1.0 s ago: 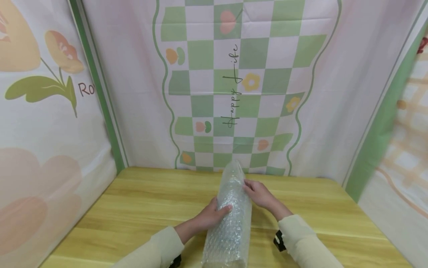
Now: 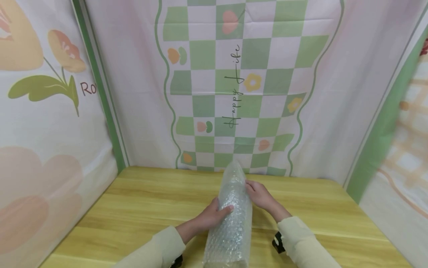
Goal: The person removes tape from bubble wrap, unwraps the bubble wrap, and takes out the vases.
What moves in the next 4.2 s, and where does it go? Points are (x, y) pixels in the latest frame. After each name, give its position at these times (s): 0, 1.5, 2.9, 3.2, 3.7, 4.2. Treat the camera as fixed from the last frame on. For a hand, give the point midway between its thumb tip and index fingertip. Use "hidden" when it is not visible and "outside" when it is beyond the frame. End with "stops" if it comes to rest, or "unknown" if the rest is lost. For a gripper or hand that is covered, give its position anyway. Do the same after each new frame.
clear bubble wrap sheet: (231, 217) (236, 218) (240, 219) stops
right hand: (253, 182) (265, 188) (274, 205) (275, 210) (277, 214) (282, 215)

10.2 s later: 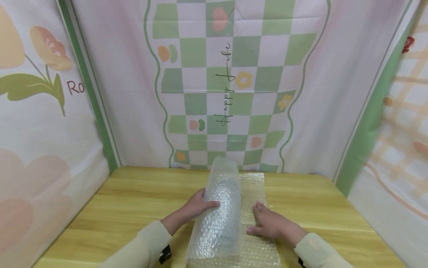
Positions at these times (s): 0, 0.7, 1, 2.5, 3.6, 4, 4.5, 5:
clear bubble wrap sheet: (231, 218) (231, 218) (231, 218) (230, 219) (226, 219) (223, 219) (221, 218) (219, 218)
left hand: (224, 195) (223, 189) (225, 191) (234, 196) (221, 190) (215, 190) (207, 192) (198, 194)

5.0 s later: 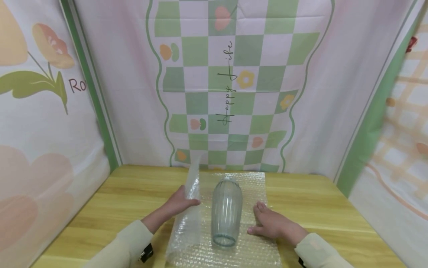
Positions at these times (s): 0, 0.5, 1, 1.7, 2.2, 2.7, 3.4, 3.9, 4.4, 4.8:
clear bubble wrap sheet: (220, 218) (219, 218) (218, 218) (216, 218) (215, 218) (214, 219) (212, 219) (211, 219) stops
left hand: (199, 193) (195, 194) (197, 191) (195, 193) (190, 191) (187, 191) (182, 195) (174, 201) (169, 203) (167, 205)

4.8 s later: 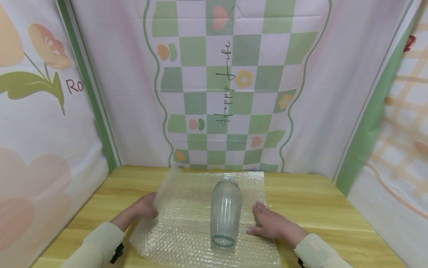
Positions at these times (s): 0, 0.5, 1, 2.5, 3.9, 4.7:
left hand: (166, 206) (163, 209) (163, 207) (173, 209) (174, 210) unknown

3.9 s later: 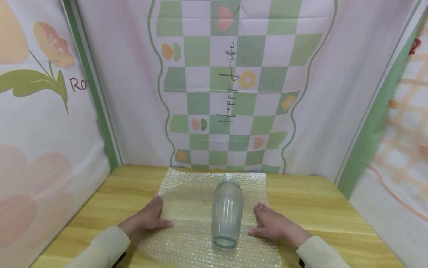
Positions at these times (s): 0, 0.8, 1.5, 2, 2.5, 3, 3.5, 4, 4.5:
right hand: (261, 219) (264, 208) (255, 193) (248, 190) (239, 195) (237, 195) stops

